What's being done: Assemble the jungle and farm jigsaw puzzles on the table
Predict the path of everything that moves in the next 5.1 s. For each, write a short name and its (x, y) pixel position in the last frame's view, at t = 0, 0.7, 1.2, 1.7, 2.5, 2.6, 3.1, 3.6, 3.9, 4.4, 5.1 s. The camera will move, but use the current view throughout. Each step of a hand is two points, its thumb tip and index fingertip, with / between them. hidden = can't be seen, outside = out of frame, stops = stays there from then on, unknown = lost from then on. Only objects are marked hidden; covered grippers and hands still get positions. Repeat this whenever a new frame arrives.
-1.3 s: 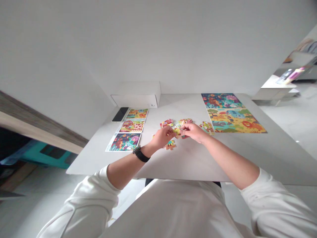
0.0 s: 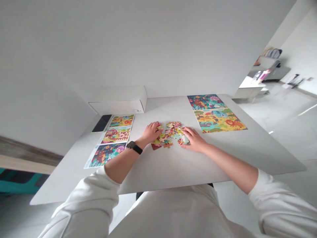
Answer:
left hand: (162, 130)/(161, 124) (160, 149)/(162, 134) (161, 145)/(167, 135) (157, 132)/(155, 124) (168, 145)/(170, 136) (168, 144)/(169, 136) (178, 150)/(179, 139) (179, 149)/(179, 140) (176, 148)/(178, 141) (163, 138)/(163, 128) (168, 140)/(171, 132)
right hand: (182, 146)/(181, 130) (168, 128)/(171, 121) (165, 131)/(170, 128) (163, 128)/(165, 126) (186, 148)/(182, 133) (187, 149)/(183, 135) (188, 139)/(187, 131) (180, 140)/(184, 139) (190, 136)/(192, 136) (174, 132)/(173, 129) (171, 133)/(169, 126)

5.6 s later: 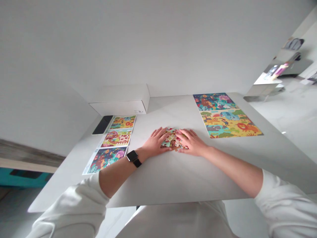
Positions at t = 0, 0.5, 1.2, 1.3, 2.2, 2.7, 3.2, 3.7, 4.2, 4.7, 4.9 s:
pile of red and green farm puzzle pieces: (172, 139) (171, 127) (170, 105) stops
yellow jungle animal jigsaw puzzle: (229, 123) (229, 123) (229, 123) (229, 123) (226, 125) (218, 130) (174, 149) (173, 148) (174, 152) stops
left hand: (171, 151)/(172, 133) (172, 136)/(172, 122) (168, 111)/(169, 102) (168, 110)/(167, 101) (186, 124)/(188, 117) (195, 147)/(196, 140) (144, 152)/(146, 152) (158, 136)/(157, 127) (158, 138)/(157, 131) (160, 124)/(157, 128) (163, 131)/(159, 136)
right hand: (178, 152)/(176, 135) (174, 137)/(172, 123) (172, 112)/(170, 102) (172, 111)/(170, 102) (235, 114)/(241, 112) (237, 129)/(237, 127) (200, 139)/(197, 135) (185, 127)/(185, 127) (179, 131)/(186, 133) (182, 125)/(189, 130) (184, 124)/(192, 129)

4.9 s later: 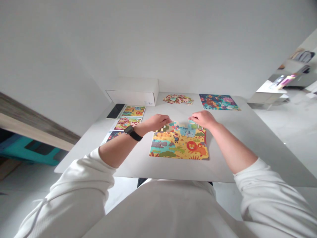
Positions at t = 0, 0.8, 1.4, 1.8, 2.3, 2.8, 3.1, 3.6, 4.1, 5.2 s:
left hand: (170, 121)/(166, 125) (176, 127)/(176, 122) (177, 122)/(176, 122) (175, 133)/(174, 131) (175, 130)/(174, 132) (177, 121)/(175, 122) (178, 123)/(176, 124) (179, 120)/(175, 122) (172, 109)/(173, 110) (169, 125)/(169, 122)
right hand: (189, 118)/(195, 123) (183, 126)/(184, 124) (179, 133)/(181, 131) (177, 127)/(179, 126) (185, 131)/(185, 130) (195, 141)/(196, 133) (195, 141)/(196, 136) (193, 136)/(195, 134) (169, 130)/(171, 127) (194, 136)/(192, 133)

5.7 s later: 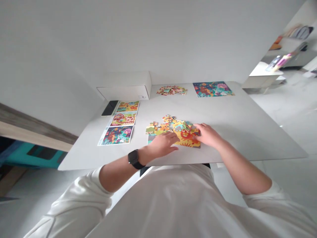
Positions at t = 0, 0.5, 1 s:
left hand: (177, 147)/(178, 142) (190, 145)/(190, 144) (191, 135)/(193, 134)
right hand: (194, 137)/(193, 127) (195, 131)/(197, 130) (195, 131)/(196, 128)

